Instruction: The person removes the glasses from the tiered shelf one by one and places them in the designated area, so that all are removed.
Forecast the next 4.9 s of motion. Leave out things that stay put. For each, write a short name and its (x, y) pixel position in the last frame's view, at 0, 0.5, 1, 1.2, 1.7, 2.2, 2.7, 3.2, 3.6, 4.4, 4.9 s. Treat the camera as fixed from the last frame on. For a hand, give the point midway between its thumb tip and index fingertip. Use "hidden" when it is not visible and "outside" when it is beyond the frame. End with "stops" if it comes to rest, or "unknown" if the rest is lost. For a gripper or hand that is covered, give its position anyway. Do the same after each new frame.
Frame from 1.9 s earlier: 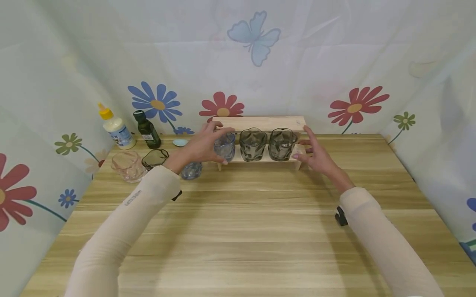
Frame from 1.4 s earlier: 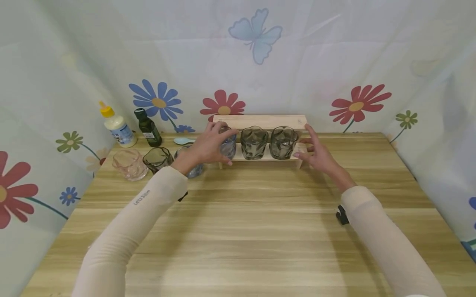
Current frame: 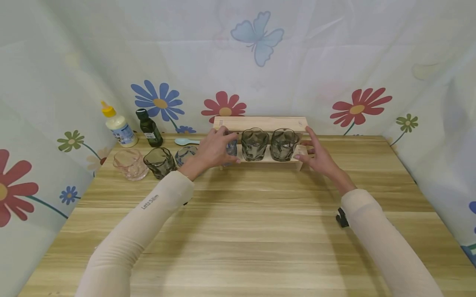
blue textured glass: (226, 148) (226, 150) (224, 155) (223, 159) (213, 169) (201, 180) (184, 186) (167, 188) (154, 189) (135, 192) (129, 193)
left hand: (235, 149) (235, 151) (233, 156) (231, 159) (223, 173) (212, 184) (196, 187) (178, 189) (165, 187) (147, 188) (140, 189)

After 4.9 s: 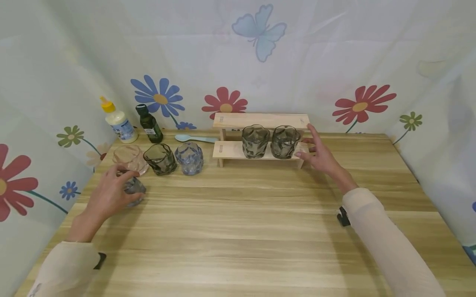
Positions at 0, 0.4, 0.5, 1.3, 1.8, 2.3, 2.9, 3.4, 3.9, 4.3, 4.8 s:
blue textured glass: (129, 189) (126, 188) (125, 188) (123, 186) (123, 186) stops
left hand: (140, 185) (136, 183) (135, 182) (133, 181) (131, 181) (137, 169) (185, 152) (224, 147) (246, 146) (254, 143) (258, 143)

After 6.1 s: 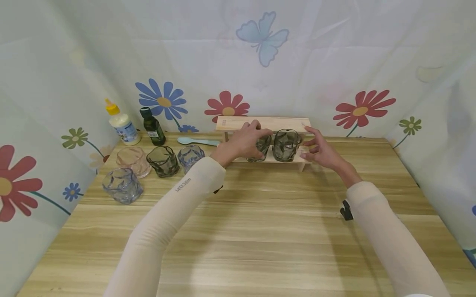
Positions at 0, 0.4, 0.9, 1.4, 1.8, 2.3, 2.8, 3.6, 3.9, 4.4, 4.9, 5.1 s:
dark green textured glass: (257, 145) (257, 146) (256, 150) (254, 153) (251, 159) (240, 167) (227, 177) (207, 186) (202, 187) (191, 189) (179, 189) (174, 189)
left hand: (264, 145) (265, 147) (266, 150) (263, 154) (259, 160) (247, 170) (235, 178) (215, 186) (211, 187) (200, 189) (188, 188) (184, 187)

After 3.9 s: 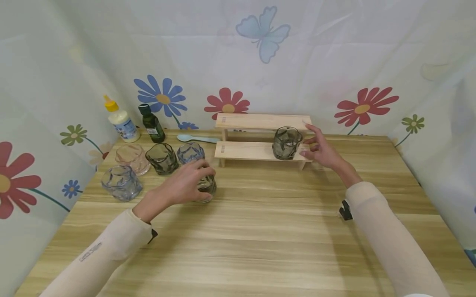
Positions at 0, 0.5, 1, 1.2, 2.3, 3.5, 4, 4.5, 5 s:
dark green textured glass: (202, 185) (190, 187) (178, 187) (173, 186) (156, 185) (153, 184) stops
left hand: (210, 185) (200, 186) (187, 186) (183, 185) (167, 182) (161, 179) (161, 178) (160, 176) (162, 168)

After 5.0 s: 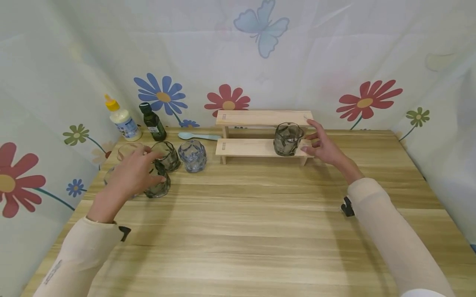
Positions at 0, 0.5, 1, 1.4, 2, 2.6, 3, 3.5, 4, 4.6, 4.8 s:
left hand: (163, 166) (187, 152) (218, 146) (235, 143) (262, 140) (281, 143) (288, 142) (295, 143) (296, 144) stops

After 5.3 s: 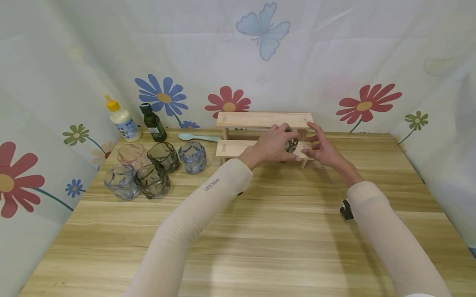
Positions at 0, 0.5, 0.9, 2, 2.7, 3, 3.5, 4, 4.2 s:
dark green textured glass: (284, 146) (282, 147) (280, 149) (264, 157) (249, 167) (240, 170) (226, 176) (213, 183) (208, 184)
left hand: (294, 149) (292, 148) (290, 149) (272, 159) (258, 169) (250, 172) (237, 177) (224, 182) (219, 183)

